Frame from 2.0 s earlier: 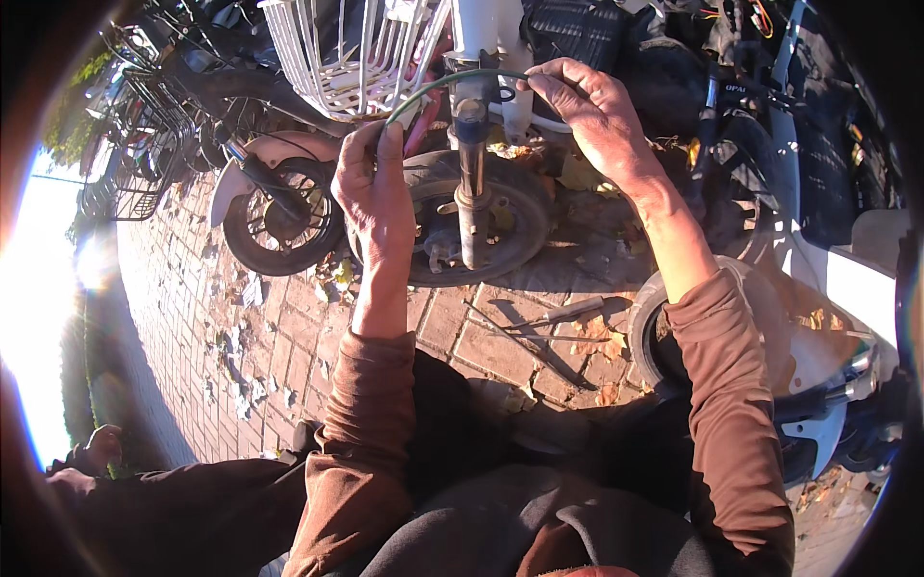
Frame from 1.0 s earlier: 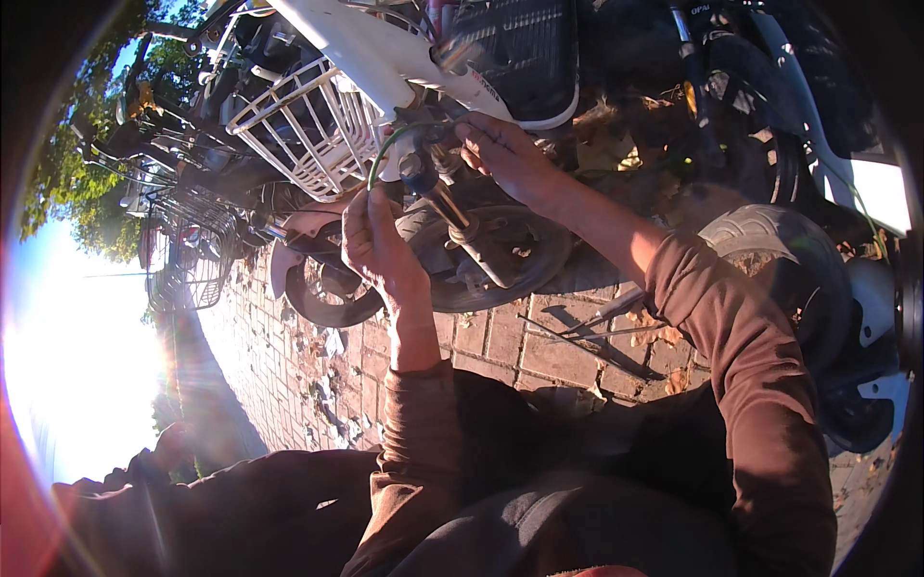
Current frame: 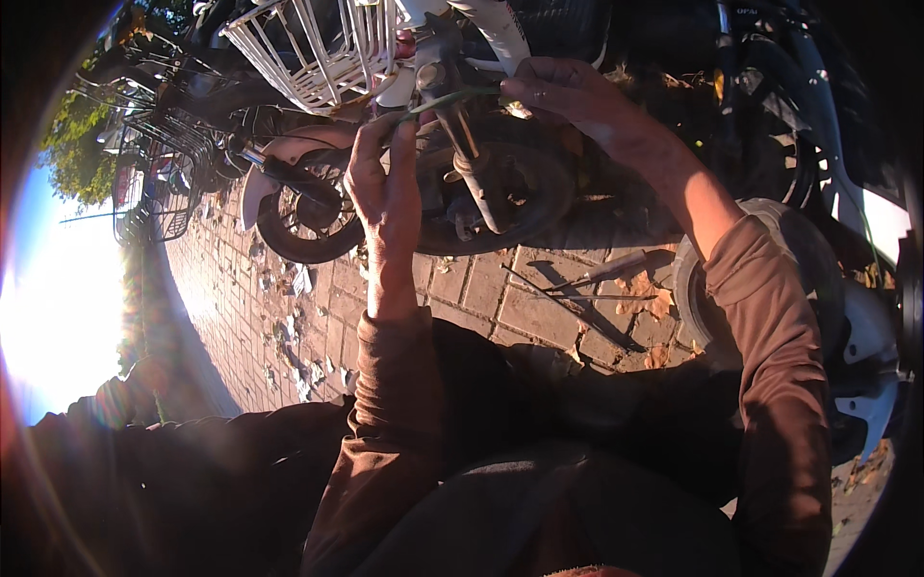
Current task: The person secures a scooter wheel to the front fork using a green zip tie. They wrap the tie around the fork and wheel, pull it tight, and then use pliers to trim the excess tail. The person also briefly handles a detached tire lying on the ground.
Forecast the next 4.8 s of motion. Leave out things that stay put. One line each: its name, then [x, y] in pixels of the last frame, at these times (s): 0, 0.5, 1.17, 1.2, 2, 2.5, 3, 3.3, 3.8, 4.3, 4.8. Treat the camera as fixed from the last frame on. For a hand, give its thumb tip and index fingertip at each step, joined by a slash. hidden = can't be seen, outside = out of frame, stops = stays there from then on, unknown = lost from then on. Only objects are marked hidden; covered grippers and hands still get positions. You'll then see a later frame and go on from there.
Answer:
green zip tie: [452, 97] [506, 143] [481, 142] [479, 136] [402, 100] [400, 92] [404, 73] [420, 96] [436, 106] [439, 101] [453, 93]
left hand: [411, 126]/[408, 112] [479, 164]/[455, 142] [434, 164]/[423, 158] [430, 163]/[420, 158] [351, 150]/[348, 147] [351, 143]/[350, 140] [362, 128]/[365, 128] [356, 133]/[362, 135] [373, 146]/[369, 150] [374, 145]/[367, 154] [372, 140]/[369, 144]
right hand: [513, 89]/[513, 102] [541, 142]/[564, 146] [539, 137]/[561, 157] [538, 131]/[563, 151] [491, 105]/[486, 108] [493, 82]/[508, 96] [492, 66]/[516, 87] [502, 99]/[523, 121] [526, 104]/[554, 135] [524, 95]/[549, 123] [523, 83]/[545, 109]

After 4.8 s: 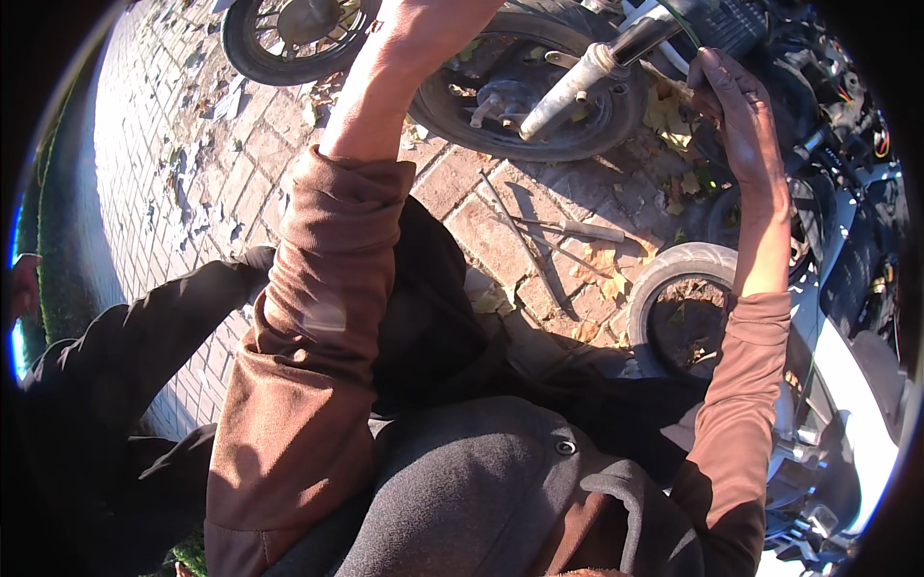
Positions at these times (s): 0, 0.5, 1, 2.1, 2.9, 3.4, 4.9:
green zip tie: [667, 9] outside [647, 36] [565, 16] outside outside outside
left hand: outside outside [574, 18]/[557, 5] [482, 0]/outside outside outside [644, 17]/[641, 10]
right hand: [708, 57]/[699, 86] [724, 57]/[707, 63] [711, 86]/[695, 86] [651, 62]/[635, 57] [765, 29]/[734, 53] [709, 17]/[677, 24] [693, 22]/[678, 13]

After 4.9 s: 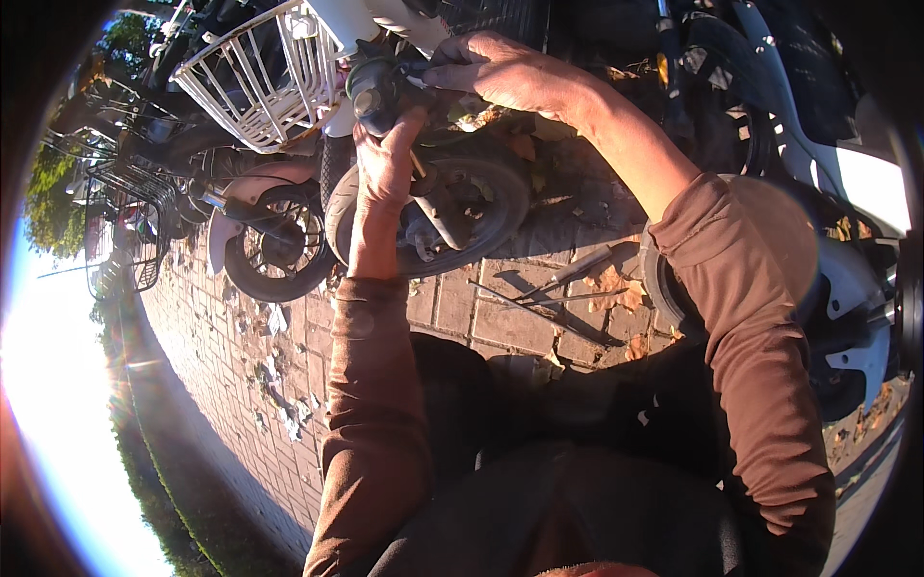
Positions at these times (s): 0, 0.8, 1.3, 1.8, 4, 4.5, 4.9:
green zip tie: [368, 62] [372, 66] [382, 63] [392, 60] [405, 49] [381, 69] [383, 59]
left hand: [416, 113]/[418, 103] [439, 113]/[430, 102] [352, 90]/[416, 76] [383, 87]/[411, 77] [394, 81]/[410, 81] [362, 84]/[408, 82] [363, 90]/[408, 92]
right hand: [428, 85]/[428, 81] [416, 81]/[405, 83] [421, 80]/[417, 78] [422, 80]/[422, 80] unknown

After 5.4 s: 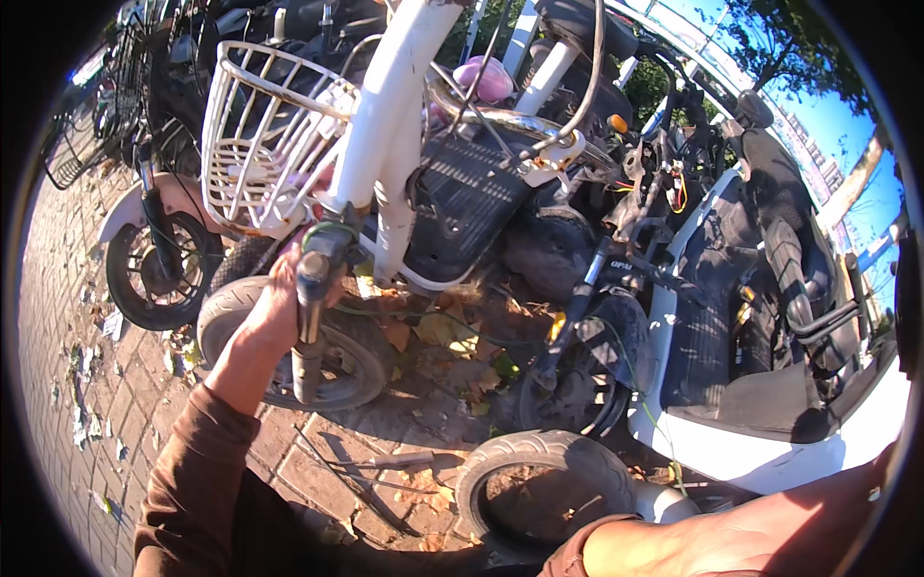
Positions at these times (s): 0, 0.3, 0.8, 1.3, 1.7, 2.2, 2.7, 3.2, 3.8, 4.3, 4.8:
green zip tie: [325, 225] [314, 232] [334, 221] [363, 202] [381, 205] [387, 216] [390, 222] [378, 231] [370, 226] [354, 217] [337, 211]
left hand: [302, 239]/[331, 258] [299, 241]/[327, 261] [306, 242]/[332, 264] [322, 225]/[352, 244] [364, 247]/[365, 237] [355, 234]/[380, 238] [371, 256]/[380, 242] [379, 264]/[378, 258] [363, 262]/[365, 261] [329, 236]/[360, 248] [302, 250]/[322, 235]
right hand: outside/[804, 558] outside/[816, 545] outside unknown

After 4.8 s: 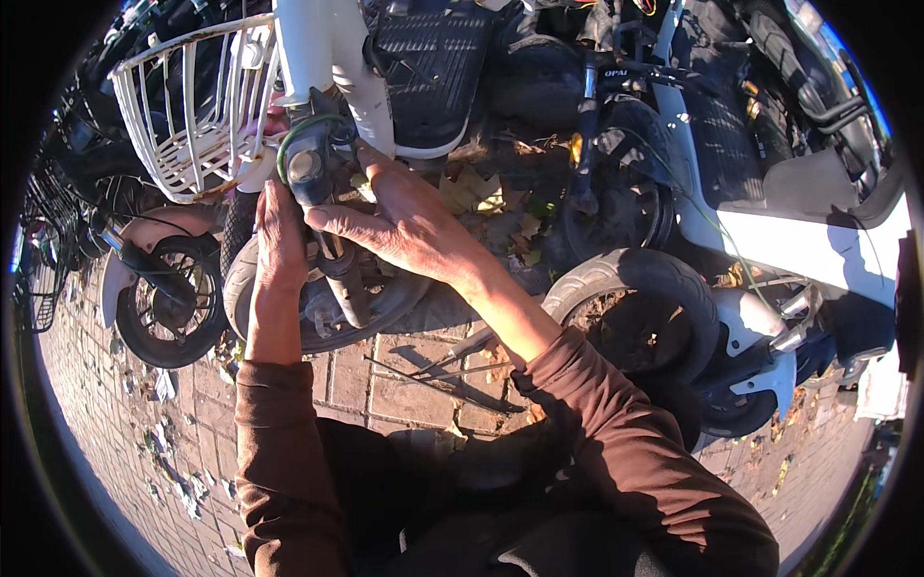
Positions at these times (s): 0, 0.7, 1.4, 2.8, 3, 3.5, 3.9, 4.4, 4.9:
green zip tie: [303, 124] [283, 136] [285, 139] [280, 131] [280, 131] [277, 131] [280, 125] [289, 123] [305, 122]
left hand: [287, 182]/[300, 159] [276, 186]/[288, 165] [323, 205]/[307, 173] [322, 197]/[307, 161] [316, 190]/[307, 161] [269, 182]/[294, 162] [279, 165]/[307, 164] [281, 161]/[316, 164] [281, 158]/[318, 164]
right hand: [314, 222]/[349, 150] [298, 247]/[356, 143] [305, 237]/[330, 153] [313, 241]/[336, 169] [329, 229]/[331, 165] [323, 234]/[338, 156] [369, 201]/[369, 173] [362, 208]/[352, 193] [384, 201]/[377, 200]

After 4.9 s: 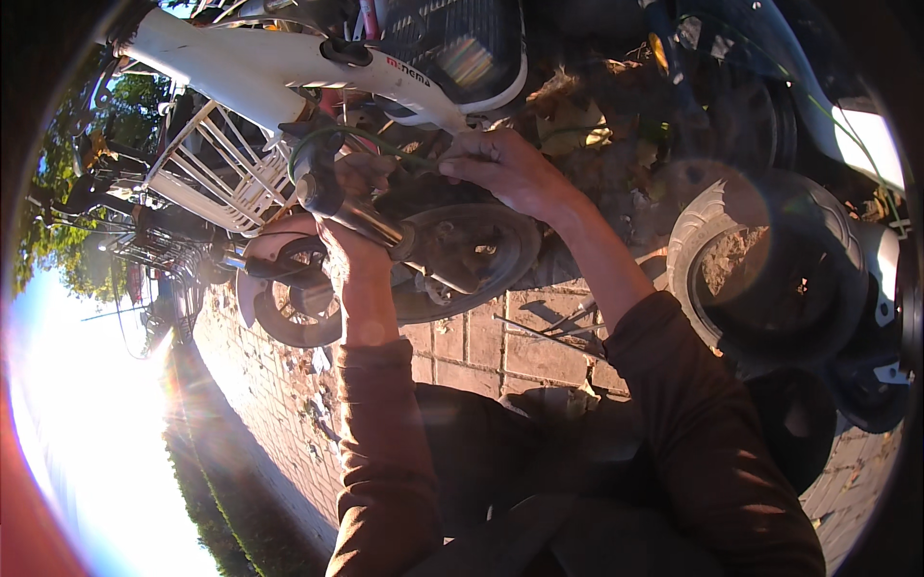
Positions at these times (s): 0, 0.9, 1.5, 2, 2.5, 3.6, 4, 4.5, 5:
green zip tie: [335, 130] [338, 158] [440, 273] [416, 258] [416, 296] [442, 306] [433, 270] [413, 209] [351, 203]
left hand: [325, 169]/[367, 158] [287, 205]/[292, 187] [379, 294]/[363, 312] [367, 287]/[350, 301] [367, 316]/[348, 320] [413, 321]/[400, 307] [392, 294]/[377, 291] [355, 259]/[360, 256] [309, 254]/[322, 250]
right hand: [447, 170]/[446, 168] [442, 167]/[425, 158] [526, 250]/[533, 255] [514, 232]/[517, 238] [500, 267]/[505, 269] [516, 255]/[512, 263] [518, 232]/[522, 233] [528, 173]/[520, 180] [458, 191]/[447, 191]

